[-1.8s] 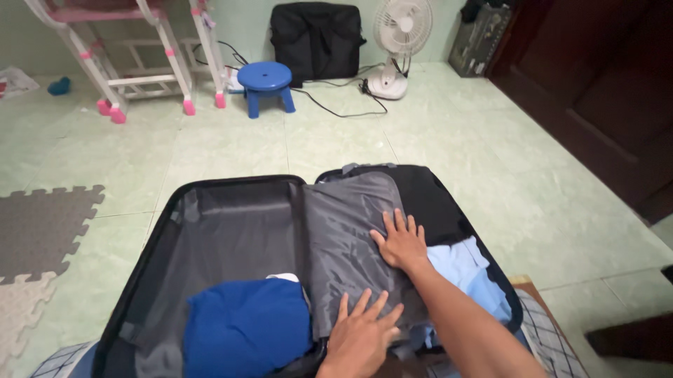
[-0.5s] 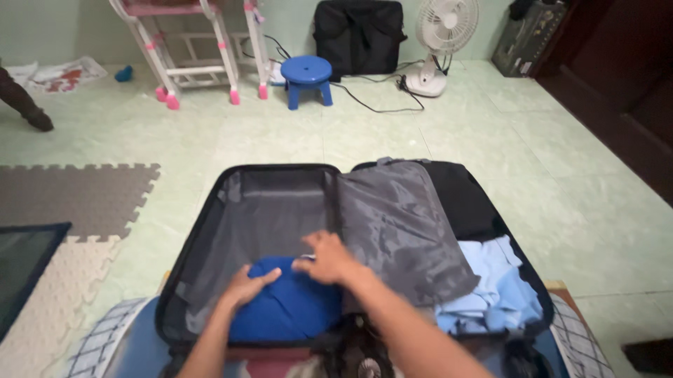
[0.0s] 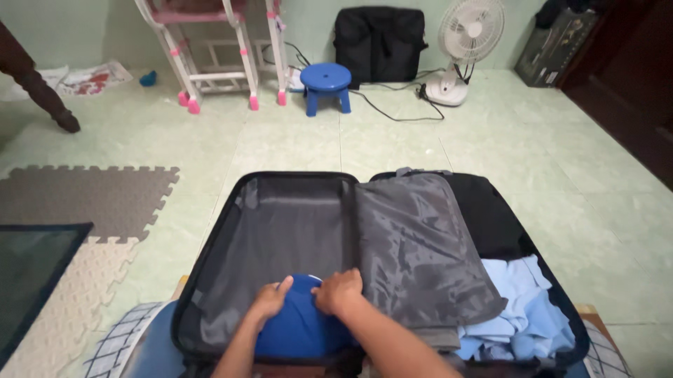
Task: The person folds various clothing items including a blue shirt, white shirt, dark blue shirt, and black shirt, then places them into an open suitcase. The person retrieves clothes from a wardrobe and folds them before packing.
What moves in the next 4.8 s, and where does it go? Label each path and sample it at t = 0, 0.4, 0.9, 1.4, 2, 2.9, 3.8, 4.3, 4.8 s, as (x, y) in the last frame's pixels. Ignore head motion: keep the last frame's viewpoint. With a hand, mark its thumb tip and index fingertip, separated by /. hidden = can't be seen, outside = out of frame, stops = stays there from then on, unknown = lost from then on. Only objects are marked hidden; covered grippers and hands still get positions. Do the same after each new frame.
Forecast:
royal blue shirt: (299, 320) (306, 314) (308, 319) (303, 317) (320, 319) (314, 323) (318, 333) stops
left hand: (294, 275)/(287, 280) (311, 328)/(299, 283) (306, 355)/(302, 298) (282, 354)/(289, 312) (323, 315)/(310, 283) (337, 331)/(328, 306) (388, 317)/(382, 304) outside unknown
right hand: (312, 287)/(328, 283) (337, 309)/(338, 289) (337, 310)/(343, 285) (337, 307)/(342, 283) (431, 251)/(418, 231) (475, 266)/(492, 245) (487, 273)/(488, 266) outside unknown

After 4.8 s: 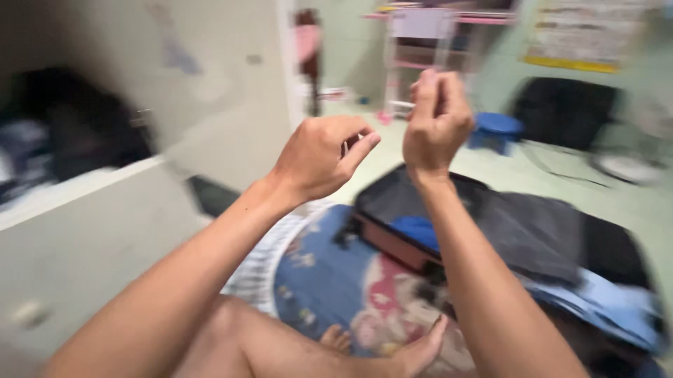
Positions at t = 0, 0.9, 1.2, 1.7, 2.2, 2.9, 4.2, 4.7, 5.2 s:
white shirt: hidden outside outside outside outside outside (341, 141) (422, 135) (450, 131)
left hand: (374, 141)/(369, 141) outside outside outside outside outside (349, 79)/(327, 48) (412, 77)/(383, 53) (420, 87)/(401, 78)
right hand: (428, 73)/(417, 95) outside outside outside outside outside (380, 73)/(374, 78) (494, 146)/(482, 148) (536, 101)/(541, 116)

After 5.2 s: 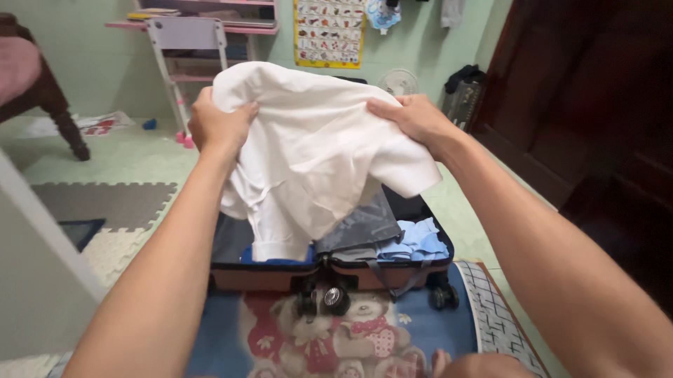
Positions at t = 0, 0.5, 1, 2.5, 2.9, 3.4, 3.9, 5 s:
white shirt: (313, 152) (295, 155) (314, 177) (310, 168) (299, 168) (319, 197) (325, 190) (290, 190)
left hand: (257, 107)/(230, 98) (240, 121)/(221, 108) (312, 150)/(300, 139) (284, 136)/(282, 137) (293, 116)/(295, 116) (263, 160)/(282, 169) (271, 160)/(293, 167) (249, 154)/(276, 150)
right hand: (370, 109)/(373, 120) (341, 120)/(356, 137) (300, 108)/(298, 118) (341, 137)/(335, 132) (343, 160)/(336, 163) (361, 169)/(350, 175) (350, 145)/(344, 154) (351, 173)/(362, 177)

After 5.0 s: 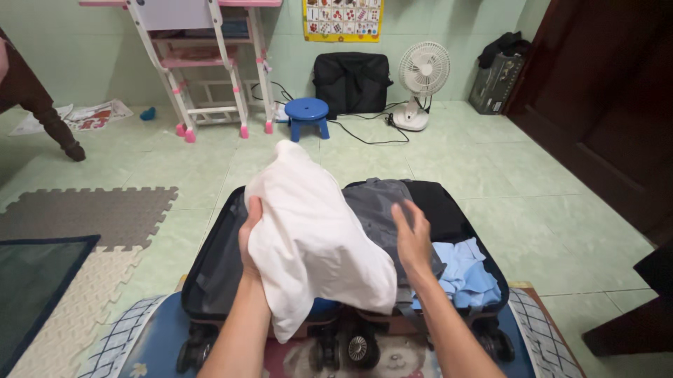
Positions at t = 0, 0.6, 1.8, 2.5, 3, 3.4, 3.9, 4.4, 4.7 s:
white shirt: (310, 239) (329, 246) (331, 226) (346, 239) (333, 233) (339, 232) (331, 220) (324, 219) (300, 226)
left hand: (255, 197)/(289, 185) (282, 188)/(310, 189) (280, 183)/(279, 176) (302, 217)/(310, 203) (280, 194)/(246, 194) (301, 237)/(289, 193) (281, 215)/(282, 203) (272, 205)/(262, 198) (257, 216)/(247, 207)
right hand: (389, 206)/(400, 201) (374, 197)/(357, 201) (376, 202)/(376, 187) (395, 172)/(374, 189) (376, 200)/(373, 172) (378, 224)/(370, 184) (381, 207)/(385, 192) (367, 191)/(370, 190) (335, 215)/(339, 200)

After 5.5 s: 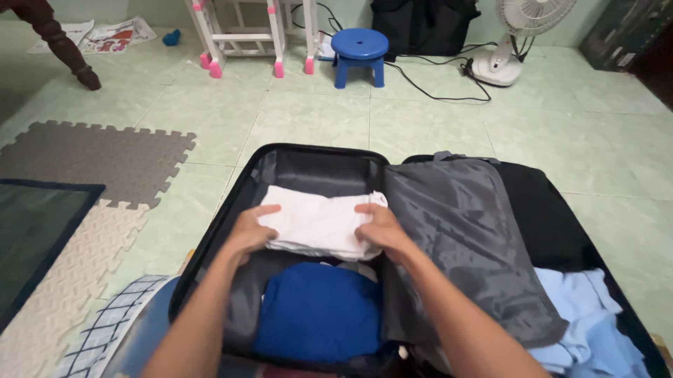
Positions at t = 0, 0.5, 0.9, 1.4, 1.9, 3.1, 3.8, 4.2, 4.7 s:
white shirt: (320, 222) (325, 247) (330, 248) (330, 248) (330, 245) (305, 315) (305, 315) (305, 315) hidden
left hand: (273, 236)/(276, 210) (291, 265)/(294, 240) (337, 272)/(322, 240) (343, 278)/(328, 241) (341, 279)/(328, 242) (306, 300)/(302, 275) unknown
right hand: (362, 234)/(360, 213) (362, 254)/(370, 245) (362, 263)/(370, 242) (355, 267)/(358, 235) (351, 255)/(363, 236) (328, 275)/(330, 239) unknown

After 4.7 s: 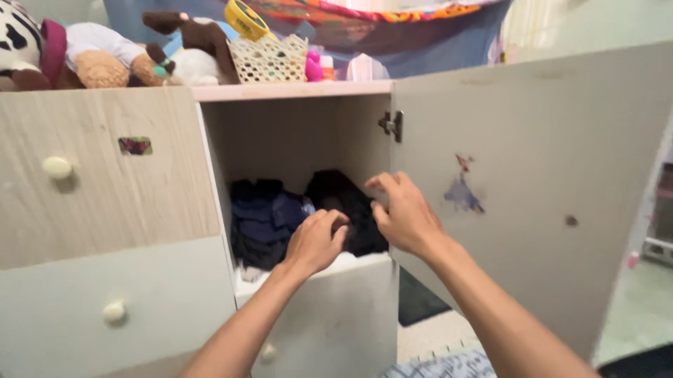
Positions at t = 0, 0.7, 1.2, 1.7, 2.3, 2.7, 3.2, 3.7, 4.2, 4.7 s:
navy blue shirt: (268, 215) (270, 211) (278, 215) (267, 205) (282, 203) (304, 212) (299, 203) (295, 211) (330, 187) (350, 165)
black shirt: (258, 250) (258, 250) (257, 221) (264, 190) (264, 190) (264, 190) (264, 190) (262, 238) (263, 251) (274, 201)
left hand: (345, 230)/(343, 223) (293, 232)/(287, 208) (268, 194)/(266, 183) (293, 228)/(284, 207) (316, 244)/(317, 224) (279, 211)/(261, 190) (290, 183)/(286, 170) (298, 241)/(275, 209) (298, 264)/(277, 243) (299, 206)/(258, 167)
right hand: (377, 202)/(371, 184) (360, 181)/(354, 173) (344, 197)/(341, 190) (336, 204)/(335, 195) (309, 197)/(299, 205) (331, 198)/(328, 186) (337, 184)/(332, 198) (326, 214)/(325, 204) (371, 170)/(375, 151) (375, 132)/(370, 122)

